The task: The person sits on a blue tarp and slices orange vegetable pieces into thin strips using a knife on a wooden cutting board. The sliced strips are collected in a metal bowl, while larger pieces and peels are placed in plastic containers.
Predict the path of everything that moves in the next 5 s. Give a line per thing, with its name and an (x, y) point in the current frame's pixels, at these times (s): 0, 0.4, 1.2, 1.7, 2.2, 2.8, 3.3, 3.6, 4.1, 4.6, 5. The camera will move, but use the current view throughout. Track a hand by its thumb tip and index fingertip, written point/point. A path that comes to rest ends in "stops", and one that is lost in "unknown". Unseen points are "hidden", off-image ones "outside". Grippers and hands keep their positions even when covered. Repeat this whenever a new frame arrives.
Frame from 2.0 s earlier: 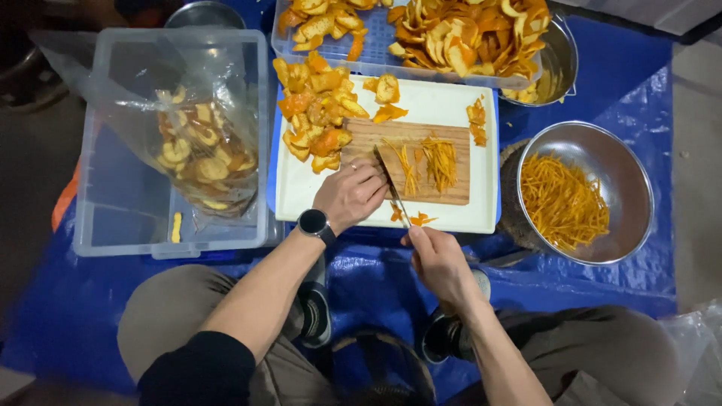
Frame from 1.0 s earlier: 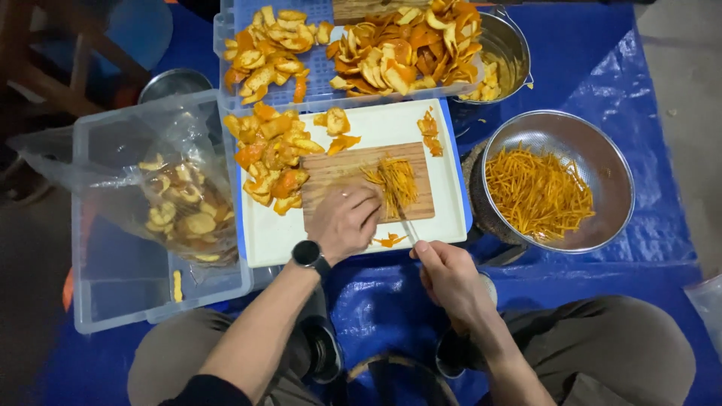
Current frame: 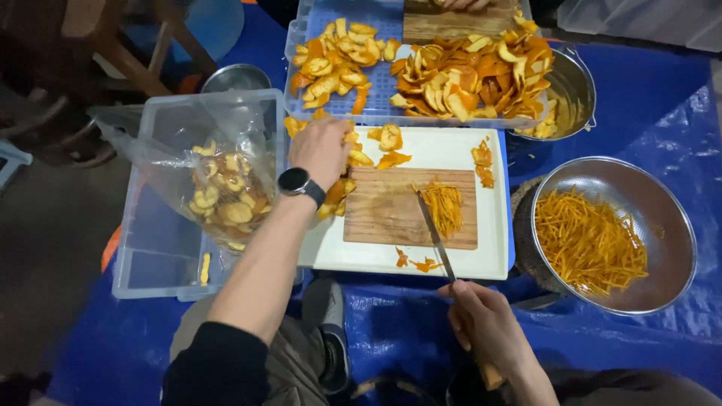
knife with wooden handle: (448, 268) (444, 268) (446, 274) (458, 275) (451, 282) (451, 280) (439, 291) (435, 295) (429, 286) (423, 285) (421, 279)
piece of orange peel: hidden hidden (368, 148) (402, 203) (397, 205) (399, 223) (393, 223) (390, 226) stops
left hand: (344, 144)/(347, 133) (349, 152)/(351, 145) (358, 144)/(373, 143) (384, 228)/(393, 219) (397, 200)/(398, 190) (391, 227)/(403, 216) (388, 236)/(392, 229) (388, 238)/(389, 232) stops
right hand: (460, 280)/(437, 300) (454, 286)/(436, 301) (453, 288)/(439, 308) (466, 288)/(450, 298) (462, 296)/(443, 314) (460, 290)/(441, 309) (451, 304)/(432, 323) (445, 310)/(426, 330) (438, 303)/(423, 314) (430, 305)/(421, 318) (430, 294)/(423, 319)

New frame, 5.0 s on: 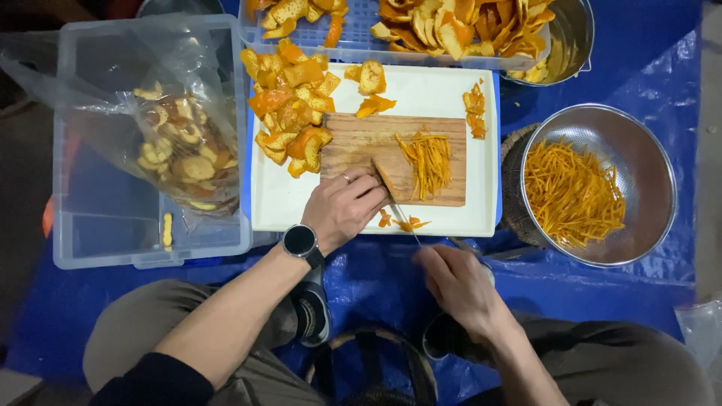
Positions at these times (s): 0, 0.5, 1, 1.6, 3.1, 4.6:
knife with wooden handle: (415, 237) (432, 261) (457, 256) (461, 248) (427, 240) (426, 233)
piece of orange peel: (378, 184) (380, 179) (384, 185) (376, 165) (381, 185) (380, 184)
left hand: (382, 195)/(382, 191) (384, 189)/(384, 186) (383, 186)/(383, 173) (397, 195)/(390, 197) (394, 195)/(383, 187) (389, 194)/(378, 187)
right hand: (424, 253)/(416, 278) (446, 283)/(426, 301) (468, 270)/(448, 292) (472, 263)/(449, 281) (445, 255)/(423, 266) (436, 249)/(423, 266)

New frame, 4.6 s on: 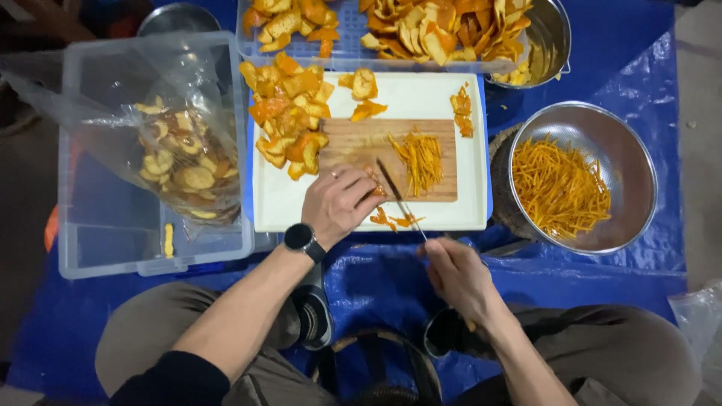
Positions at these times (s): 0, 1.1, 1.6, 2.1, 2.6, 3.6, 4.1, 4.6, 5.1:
knife with wooden handle: (420, 230) (404, 231) (415, 227) (398, 223) (408, 234) (400, 227) (410, 232) (400, 228) (425, 230)
left hand: (383, 194)/(372, 188) (378, 190)/(369, 194) (378, 190)/(368, 193) (377, 191)/(364, 195) (374, 190)/(364, 197) (376, 191)/(365, 197) (372, 188)/(365, 196) (369, 187)/(363, 195) (378, 193)/(368, 180)
right hand: (429, 245)/(418, 262) (411, 243)/(416, 286) (433, 243)/(413, 263) (412, 232)/(397, 255) (418, 247)/(416, 289) (410, 237)/(411, 272) (429, 243)/(408, 263) (416, 234)/(401, 257) (441, 234)/(423, 256)

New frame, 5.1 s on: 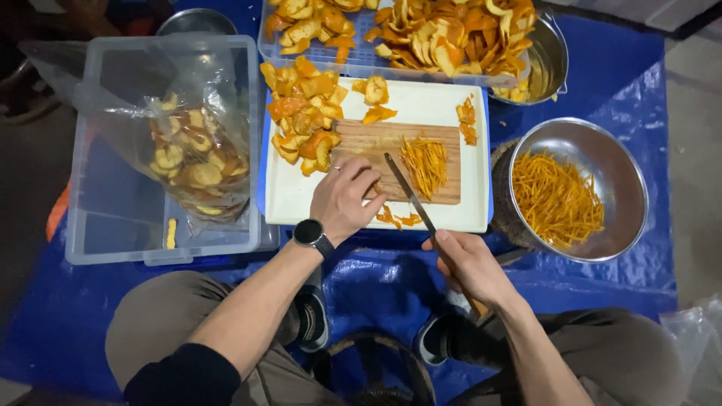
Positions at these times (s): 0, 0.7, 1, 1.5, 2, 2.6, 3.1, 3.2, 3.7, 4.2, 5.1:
knife with wooden handle: (430, 227) (431, 219) (426, 221) (440, 217) (433, 209) (430, 210) (429, 212) (429, 212) (428, 216) (429, 224) (423, 224)
piece of orange peel: hidden hidden hidden hidden hidden hidden hidden (333, 91) (391, 164) (377, 175) (383, 174)
left hand: (386, 190)/(376, 178) (389, 194)/(410, 186) (407, 173)/(416, 178) (344, 145)/(377, 125) (284, 98)/(294, 80) (324, 104)/(333, 89) (319, 104)/(336, 99) (320, 90)/(337, 83) (387, 164)/(384, 150) (378, 183)/(372, 160) (377, 178)/(380, 175)
right hand: (445, 231)/(427, 252) (438, 231)/(433, 248) (422, 236)/(429, 243) (450, 222)/(434, 239) (446, 219)/(431, 235) (440, 220)/(426, 242) (436, 224)/(422, 242) (436, 225)/(422, 244) (438, 223)/(419, 240) (440, 230)/(421, 250) (433, 234)/(418, 258)

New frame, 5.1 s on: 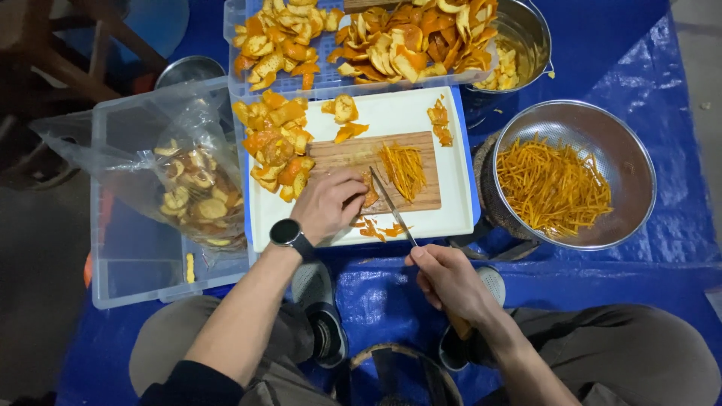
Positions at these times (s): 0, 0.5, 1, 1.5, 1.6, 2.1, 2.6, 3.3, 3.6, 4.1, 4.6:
knife with wooden handle: (411, 238) (391, 242) (413, 236) (410, 236) (409, 236) (396, 235) (401, 240) (401, 240) (391, 232) (406, 247) (409, 242)
piece of orange peel: (368, 192) (365, 196) (377, 193) (371, 191) (373, 192) (368, 191) (369, 190) (367, 195) (367, 202) stops
left hand: (362, 197)/(365, 193) (356, 199)/(362, 195) (368, 197)/(371, 193) (368, 197)/(368, 193) (369, 198)/(368, 193) (374, 197)/(367, 198) (375, 198)/(367, 198) (370, 197)/(364, 201) (370, 198)/(364, 202) (366, 199)/(361, 204) (368, 202)/(360, 208)
right hand: (421, 247)/(410, 273) (395, 258)/(386, 278) (425, 245)/(411, 271) (423, 246)/(409, 267) (422, 246)/(408, 267) (404, 245)/(404, 273) (411, 250)/(404, 285) (410, 250)/(403, 285) (394, 258)/(404, 268) (417, 261)/(404, 278) (422, 254)/(410, 280)

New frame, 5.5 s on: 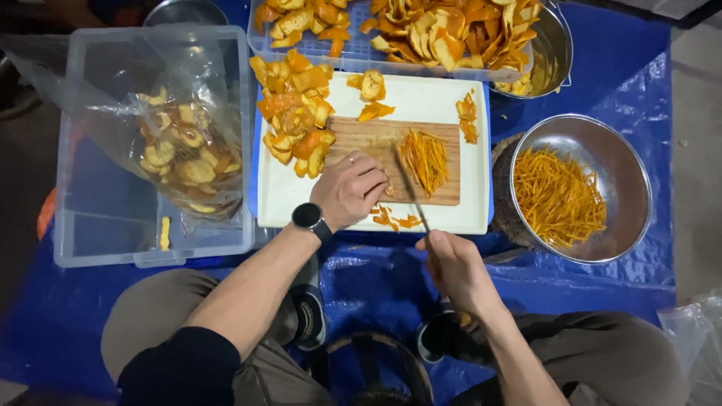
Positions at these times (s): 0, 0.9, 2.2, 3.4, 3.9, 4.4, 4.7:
knife with wooden handle: (423, 221) (414, 231) (414, 225) (416, 228) (421, 233) (436, 212) (438, 211)
small pile of thin orange peel strips: (425, 160) (425, 160) (425, 160) (425, 160) (425, 160) (430, 154) (440, 155)
left hand: (387, 182)/(380, 185) (387, 180)/(380, 183) (387, 181)/(381, 182) (388, 178)/(378, 182) (387, 180)/(373, 184) (410, 183)/(413, 168) (411, 169)/(424, 169)
right hand: (437, 234)/(417, 250) (427, 243)/(413, 267) (426, 237)/(411, 262) (430, 240)/(416, 268) (429, 244)/(425, 282) (440, 219)/(437, 257) (438, 224)/(445, 243)

